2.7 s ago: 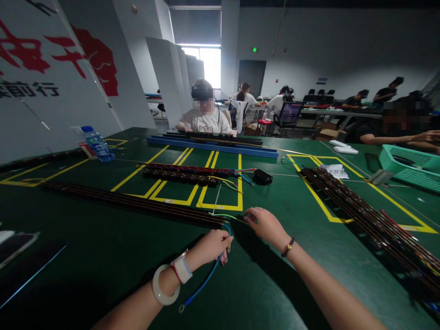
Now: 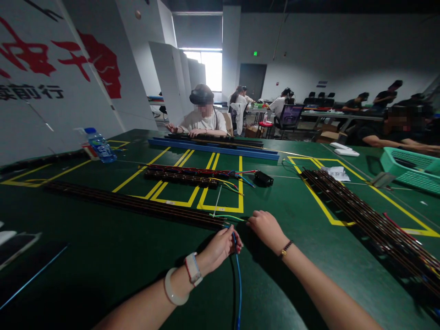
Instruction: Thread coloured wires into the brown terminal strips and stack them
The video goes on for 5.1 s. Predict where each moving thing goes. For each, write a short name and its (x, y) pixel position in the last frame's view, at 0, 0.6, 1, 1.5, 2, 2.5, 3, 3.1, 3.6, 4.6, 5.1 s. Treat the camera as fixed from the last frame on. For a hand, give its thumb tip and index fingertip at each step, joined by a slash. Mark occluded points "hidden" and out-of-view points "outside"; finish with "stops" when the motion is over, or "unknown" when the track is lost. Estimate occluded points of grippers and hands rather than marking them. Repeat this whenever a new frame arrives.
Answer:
left hand: (234, 227)/(237, 236) (242, 238)/(235, 251) (239, 241)/(234, 250) (233, 241)/(232, 248) (234, 228)/(236, 233) (236, 225)/(239, 230) (236, 225)/(241, 231) (237, 226)/(242, 231) (238, 228)/(242, 235) (241, 235)/(235, 253) (237, 242)/(229, 259)
right hand: (248, 223)/(251, 225) (245, 223)/(246, 223) (239, 230)/(239, 219) (237, 239)/(241, 225) (242, 237)/(241, 238) (239, 240)/(238, 236) (251, 235)/(249, 235) (254, 226)/(253, 229) (252, 222)/(250, 223) (248, 217)/(246, 219) (233, 243)/(238, 218)

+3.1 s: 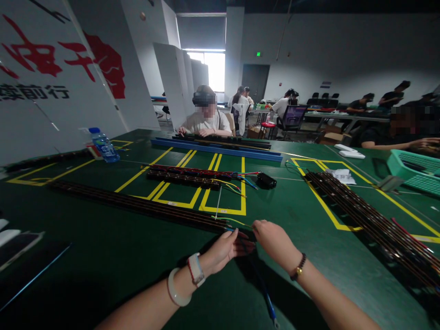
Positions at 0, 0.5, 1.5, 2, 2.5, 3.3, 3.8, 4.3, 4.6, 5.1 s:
left hand: (240, 229)/(245, 235) (240, 232)/(245, 238) (244, 238)/(237, 256) (240, 246)/(231, 263) (244, 241)/(243, 248) (239, 231)/(239, 236) (240, 231)/(243, 238) (239, 233)/(243, 241) (240, 234)/(243, 241) (243, 242)/(233, 256)
right hand: (257, 229)/(256, 232) (255, 225)/(253, 226) (251, 219)/(249, 222) (235, 247)/(240, 221) (242, 239)/(244, 239) (239, 245)/(240, 240) (249, 245)/(248, 245) (254, 226)/(254, 229) (254, 228)/(249, 224) (260, 226)/(253, 223)

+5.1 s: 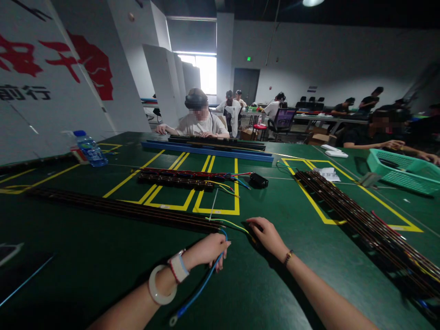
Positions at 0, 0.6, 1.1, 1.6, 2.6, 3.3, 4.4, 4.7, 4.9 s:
left hand: (236, 241)/(227, 255) (229, 226)/(224, 246) (235, 233)/(236, 247) (235, 232)/(236, 237) (235, 233)/(238, 239) (234, 231)/(234, 244) (229, 234)/(227, 246) (230, 234)/(228, 246) (233, 231)/(236, 241)
right hand: (253, 225)/(247, 222) (232, 253)/(232, 225) (242, 240)/(237, 235) (240, 242)/(235, 238) (251, 232)/(250, 240) (248, 228)/(243, 224) (242, 241)/(239, 219) (242, 238)/(236, 231) (242, 238)/(235, 233)

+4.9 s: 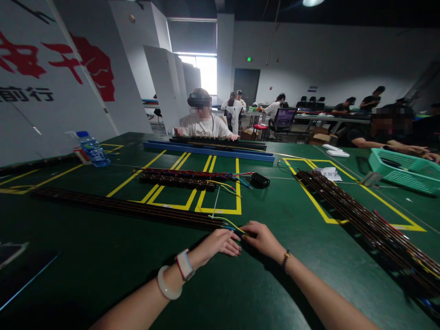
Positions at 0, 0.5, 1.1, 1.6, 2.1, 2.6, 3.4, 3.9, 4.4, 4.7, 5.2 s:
long brown terminal strip with blue and yellow-green wires: (131, 209) (131, 210) (132, 209) (130, 209) (131, 210) (130, 211) (126, 212) (166, 208) (197, 204) (201, 204) (198, 195)
left hand: (235, 231)/(238, 240) (235, 225)/(239, 233) (237, 228)/(239, 236) (236, 230)/(237, 238) (238, 238)/(238, 246) (235, 238)/(231, 250) (214, 227)/(211, 236) (214, 229)/(213, 237) (213, 224)/(217, 217) stops
right hand: (244, 237)/(237, 233) (241, 245)/(234, 241) (244, 253)/(241, 248) (255, 226)/(253, 228) (251, 226)/(250, 223) (251, 227)/(249, 223) (218, 230)/(220, 219) (257, 212)/(256, 206) (285, 204)/(287, 191) (246, 209)/(249, 196) (246, 198)/(249, 188)

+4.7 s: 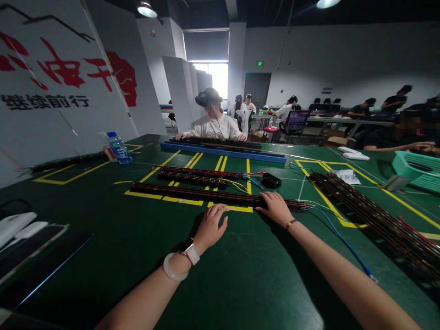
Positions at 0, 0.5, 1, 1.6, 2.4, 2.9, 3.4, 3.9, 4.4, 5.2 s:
long brown terminal strip with blue and yellow-green wires: (217, 197) (213, 189) (217, 201) stops
long brown terminal strip with red, green and blue wires: hidden hidden (415, 253) (429, 263) (361, 212) (198, 214) (177, 216) (173, 217) (160, 219) (163, 223)
left hand: (227, 218)/(231, 212) (227, 218)/(230, 213) (227, 217)/(230, 210) (226, 218)/(229, 212) (237, 237)/(245, 226) (220, 256)/(223, 237) (193, 219)/(195, 207) (219, 223)/(220, 213) (212, 218)/(215, 214) (249, 244)/(264, 267)
right hand: (258, 207)/(261, 195) (257, 197)/(260, 187) (365, 229)/(381, 222) (397, 246)/(427, 254) (346, 214)/(364, 203) (211, 218)/(213, 215) (187, 218)/(190, 215) (265, 252)/(270, 239) (243, 256)/(246, 249) (247, 250)/(249, 254)

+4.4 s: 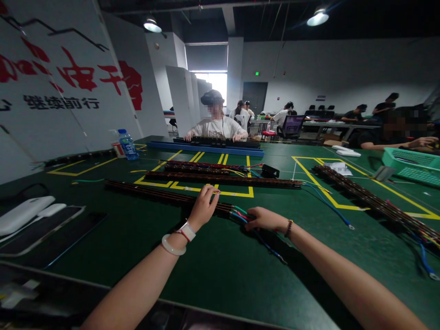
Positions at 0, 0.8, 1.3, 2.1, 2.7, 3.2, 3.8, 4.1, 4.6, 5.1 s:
left hand: (217, 195)/(219, 193) (251, 217)/(264, 236) (248, 219)/(259, 228) (250, 221)/(252, 225) (248, 219)/(255, 228) (250, 221)/(253, 227) (249, 224)/(253, 228) (247, 223)/(254, 225) (247, 226)/(250, 230) (247, 221)/(254, 231)
right hand: (246, 229)/(248, 225) (248, 224)/(251, 228) (248, 224)/(252, 230) (254, 231)/(247, 223) (261, 241)/(266, 237) (265, 219)/(271, 225) (264, 233)/(255, 220) (257, 234)/(249, 234) (223, 201)/(228, 206) (250, 208)/(249, 208)

